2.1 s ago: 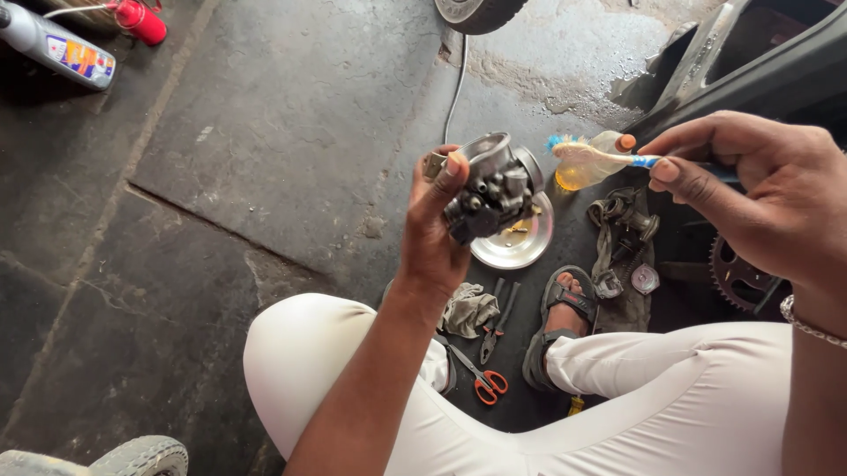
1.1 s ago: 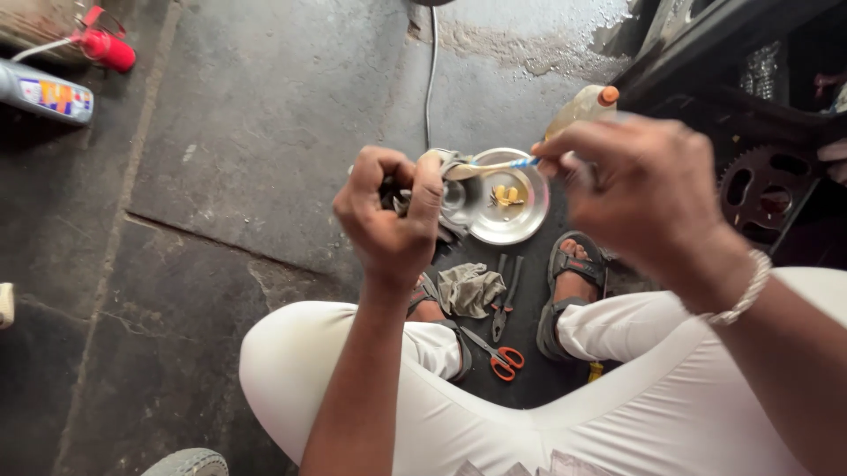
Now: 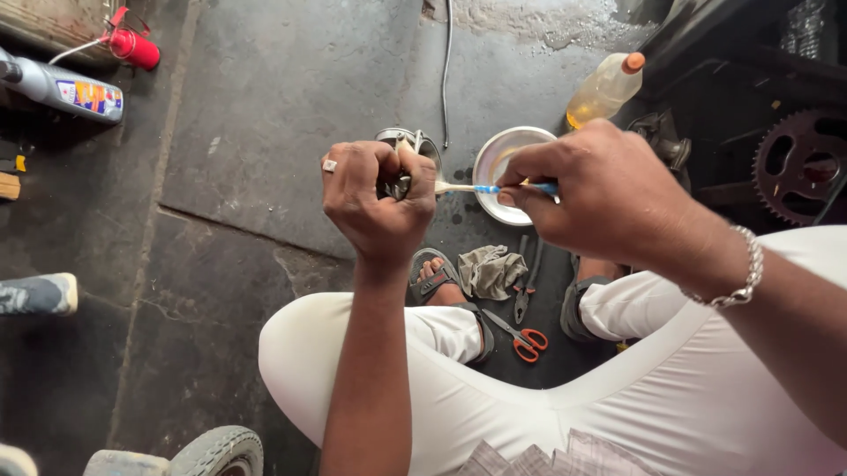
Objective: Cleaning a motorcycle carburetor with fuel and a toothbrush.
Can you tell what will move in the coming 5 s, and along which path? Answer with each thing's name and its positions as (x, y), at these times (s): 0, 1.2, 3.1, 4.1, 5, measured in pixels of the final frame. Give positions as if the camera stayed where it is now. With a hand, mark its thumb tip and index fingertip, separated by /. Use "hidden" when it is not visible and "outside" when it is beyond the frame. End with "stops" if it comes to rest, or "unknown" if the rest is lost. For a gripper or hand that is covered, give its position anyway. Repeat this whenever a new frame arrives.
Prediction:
metal carburetor: (405, 161) (407, 161) (440, 153) (381, 146) (383, 140)
blue and white toothbrush: (482, 189) (491, 183) hidden (501, 175) (471, 176)
left hand: (407, 149)/(394, 176) (423, 157)/(413, 179) (407, 155)/(433, 140) (323, 163)/(393, 121) (391, 156)/(347, 145)
right hand: (511, 200)/(508, 192) (523, 186)/(528, 174) unknown

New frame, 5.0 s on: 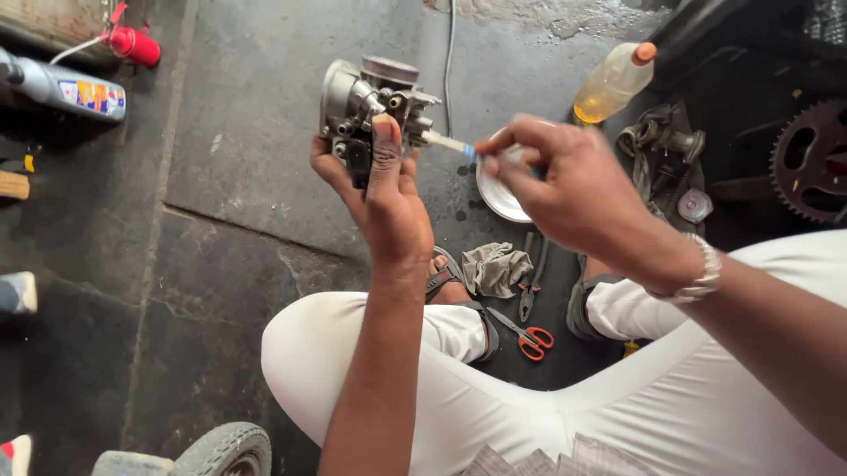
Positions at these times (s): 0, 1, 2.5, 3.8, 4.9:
metal carburetor: (373, 114) (401, 98) (436, 130) (511, 127) (506, 89)
blue and white toothbrush: (466, 149) (453, 166) (548, 188) stops
plastic fuel bottle with orange cap: (613, 83) (613, 83) (608, 102) (797, 17) outside
left hand: (381, 130)/(336, 120) (389, 131)/(386, 90) (391, 120)/(440, 120) (477, 104)/(519, 109) (525, 122)/(448, 79)
right hand: (488, 168)/(477, 162) (486, 182)/(472, 185) (621, 106)/(625, 87) (682, 108)/outside (745, 138)/outside

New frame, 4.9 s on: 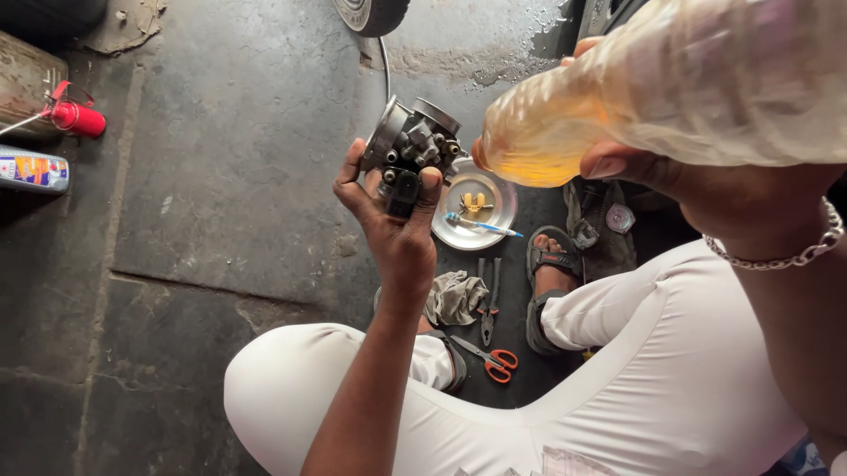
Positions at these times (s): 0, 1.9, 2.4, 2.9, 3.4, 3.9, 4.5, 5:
metal carburetor: (413, 151) (449, 179) (451, 184) (444, 178) (437, 167) (457, 190) (459, 199) (477, 215)
plastic fuel bottle with orange cap: (668, 99) hidden (669, 94) (627, 105) (637, 88) (678, 68) (728, 63) outside
left hand: (432, 177)/(363, 146) (473, 198)/(422, 146) (457, 199)/(417, 137) (439, 197)/(435, 139) (472, 192)/(389, 134) (452, 236)/(428, 140) (448, 248)/(431, 144) (459, 232)/(486, 186)

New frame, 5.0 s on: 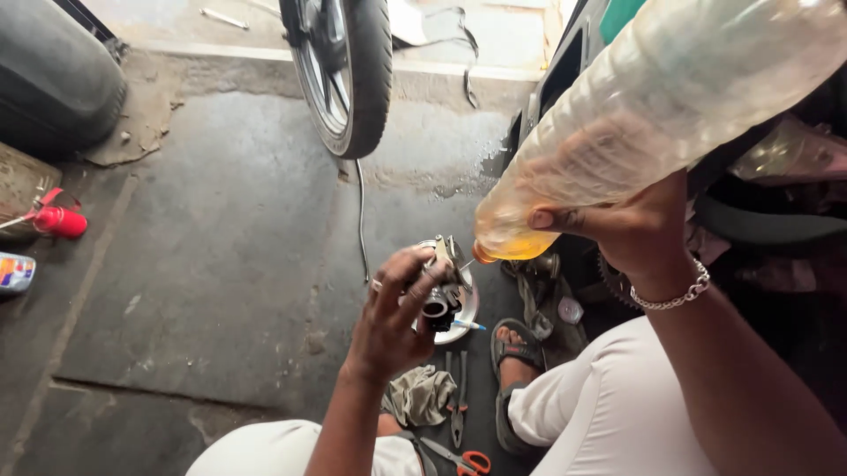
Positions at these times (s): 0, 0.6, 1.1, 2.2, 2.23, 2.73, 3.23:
metal carburetor: (438, 288) (422, 280) (407, 267) (402, 276) (402, 276) (407, 279) (410, 286)
plastic fuel bottle with orange cap: (648, 119) (662, 104) (597, 151) (581, 190) (582, 192) (591, 195) (579, 189)
left hand: (425, 305)/(442, 263) (444, 306)/(393, 245) (369, 278)/(402, 259) (359, 272)/(413, 254) (359, 272)/(416, 256) (365, 269)/(422, 266) (412, 274)/(392, 276)
right hand: (538, 220)/(575, 142) (563, 192)/(600, 133) (568, 198)/(606, 142) (557, 235)/(577, 168) (556, 236)/(577, 168) (527, 249)/(570, 185) (517, 248)/(546, 187)

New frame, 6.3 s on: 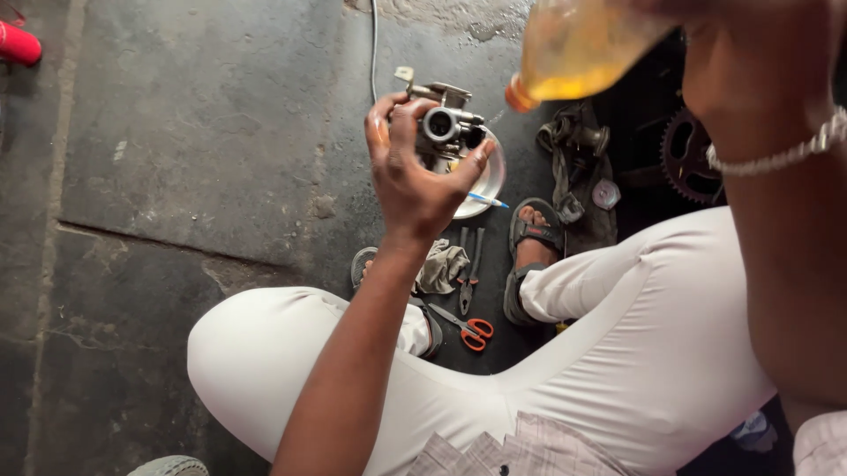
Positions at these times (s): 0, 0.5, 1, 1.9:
metal carburetor: (442, 122) (472, 107) (478, 124) (418, 145)
plastic fuel bottle with orange cap: (596, 33) (550, 91) (533, 114) (535, 134)
left hand: (484, 147)/(430, 107) (491, 154)/(490, 112) (498, 168)/(496, 127) (364, 143)/(376, 123)

